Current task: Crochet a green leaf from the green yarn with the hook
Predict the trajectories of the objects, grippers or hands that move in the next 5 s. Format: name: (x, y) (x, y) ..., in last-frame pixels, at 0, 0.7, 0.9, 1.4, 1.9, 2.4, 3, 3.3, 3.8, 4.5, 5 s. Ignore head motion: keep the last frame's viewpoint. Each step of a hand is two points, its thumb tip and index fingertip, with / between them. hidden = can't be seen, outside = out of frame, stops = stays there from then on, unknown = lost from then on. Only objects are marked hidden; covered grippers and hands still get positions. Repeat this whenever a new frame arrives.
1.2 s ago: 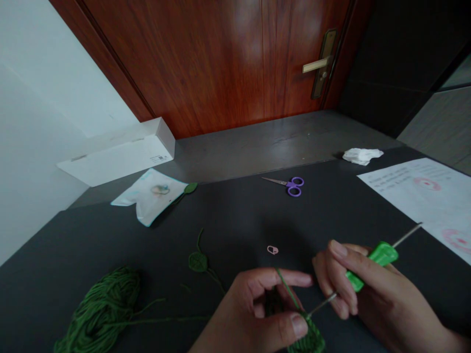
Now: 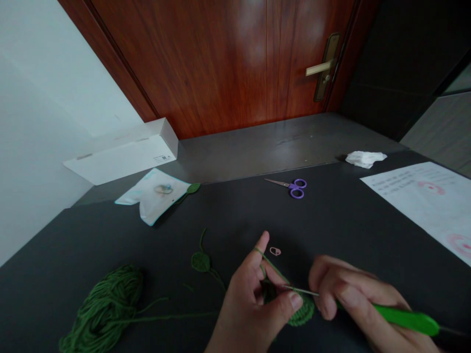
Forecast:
green-handled crochet hook: (390, 316) outside (432, 316) (379, 274) (349, 262) (344, 252) (346, 253) (346, 258) (347, 258) (374, 259) (357, 255)
green crochet leaf in progress: (300, 309) (308, 340) (312, 346) (312, 343) (303, 303) (301, 302) (303, 305) (301, 298) (305, 303) (316, 320) (313, 312)
left hand: (303, 296)/(268, 235) (320, 345)/(303, 263) outside/(313, 275) (326, 351)/(326, 281) (309, 307)/(287, 246) (307, 303)/(297, 274) (306, 300)/(300, 291) (302, 296)/(290, 249) (306, 302)/(282, 243) (319, 320)/(297, 255) (315, 314)/(295, 254)
right hand: (338, 289)/(331, 327) outside (378, 292)/(374, 352) (339, 248)/(356, 311) (316, 239)/(324, 290) (314, 230)/(329, 275) (316, 230)/(334, 277) (321, 224)/(321, 267) (318, 234)/(330, 285) (331, 237)/(355, 298) (322, 233)/(341, 286)

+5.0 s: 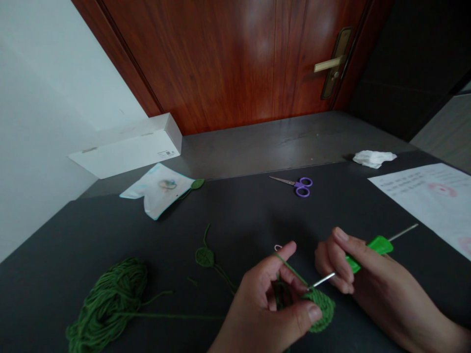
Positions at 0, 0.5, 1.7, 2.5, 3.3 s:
green-handled crochet hook: (367, 255) (402, 279) hidden (367, 262) (384, 287)
green crochet leaf in progress: (319, 310) (311, 303) (312, 309) (302, 286) (308, 309)
left hand: (321, 312)/(300, 252) (314, 305)/(303, 268) (321, 307)/(312, 272) (305, 280)/(290, 242) (319, 311)/(305, 258)
right hand: (330, 231)/(349, 285) (353, 251)/(357, 308) unknown

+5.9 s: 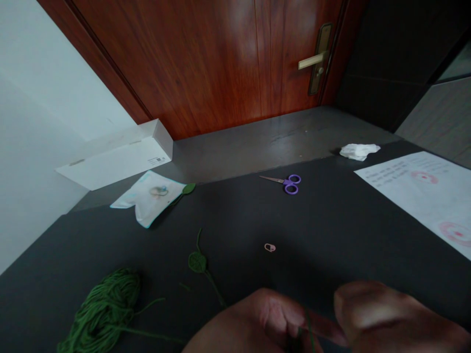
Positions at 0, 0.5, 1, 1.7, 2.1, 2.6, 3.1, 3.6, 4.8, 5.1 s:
green-handled crochet hook: hidden (445, 341) (373, 286) (341, 271) (359, 291) (330, 325) (403, 336) (430, 322) (387, 277) (347, 266)
green crochet leaf in progress: hidden hidden hidden (298, 310) (291, 297) (288, 311) (305, 339) (305, 344) (304, 339) (296, 298)

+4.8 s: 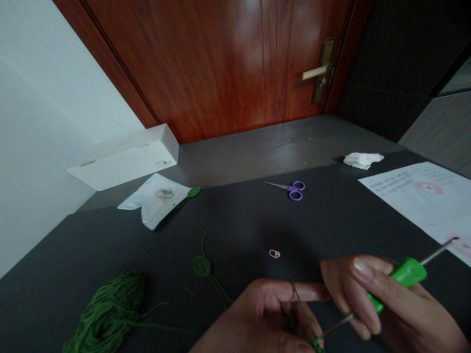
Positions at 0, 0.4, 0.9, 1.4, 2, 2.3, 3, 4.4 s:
green-handled crochet hook: (395, 284) (354, 273) (364, 268) (358, 330) (344, 341) (346, 307) (348, 262) hidden
green crochet leaf in progress: (312, 345) (302, 304) (303, 303) (287, 291) (300, 307) (308, 317) (309, 317) hidden
left hand: outside/(331, 302) (310, 307)/(291, 252) (312, 308)/(294, 260) (294, 292)/(290, 261) (307, 311)/(295, 258) (316, 321)/(303, 263) (311, 313)/(305, 266) unknown
right hand: (350, 263)/(369, 343) (318, 254)/(322, 300) (324, 248)/(339, 302) (344, 334)/(332, 343) (329, 318)/(323, 344) unknown

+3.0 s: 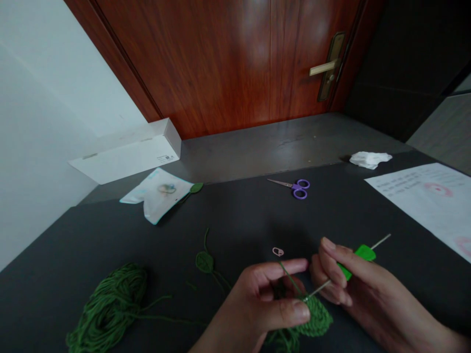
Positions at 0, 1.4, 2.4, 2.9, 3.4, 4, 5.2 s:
green-handled crochet hook: (355, 263) hidden hidden hidden (406, 305) (360, 274) (427, 346)
green crochet leaf in progress: (314, 317) hidden hidden hidden hidden (310, 317) (318, 338)
right hand: (324, 243)/(342, 290) outside outside unknown

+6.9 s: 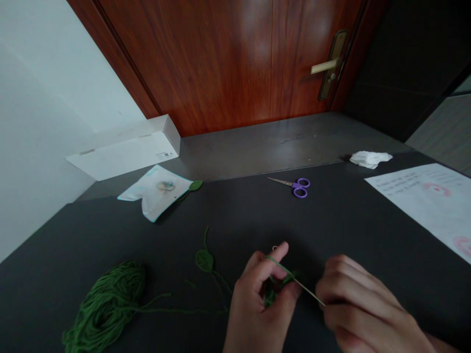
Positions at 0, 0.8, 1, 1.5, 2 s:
green-handled crochet hook: (361, 335) (390, 346) (430, 323) (354, 260) (419, 312)
green crochet leaf in progress: (288, 284) (307, 304) (314, 312) (312, 311) (312, 345)
left hand: (296, 283)/(296, 260) (313, 307)/(303, 260) (318, 313)/(309, 261) (317, 315)/(311, 263) outside/(341, 334)
right hand: (349, 338)/(331, 338) outside (387, 302)/(371, 343) (323, 240)/(337, 287) (362, 297)/outside

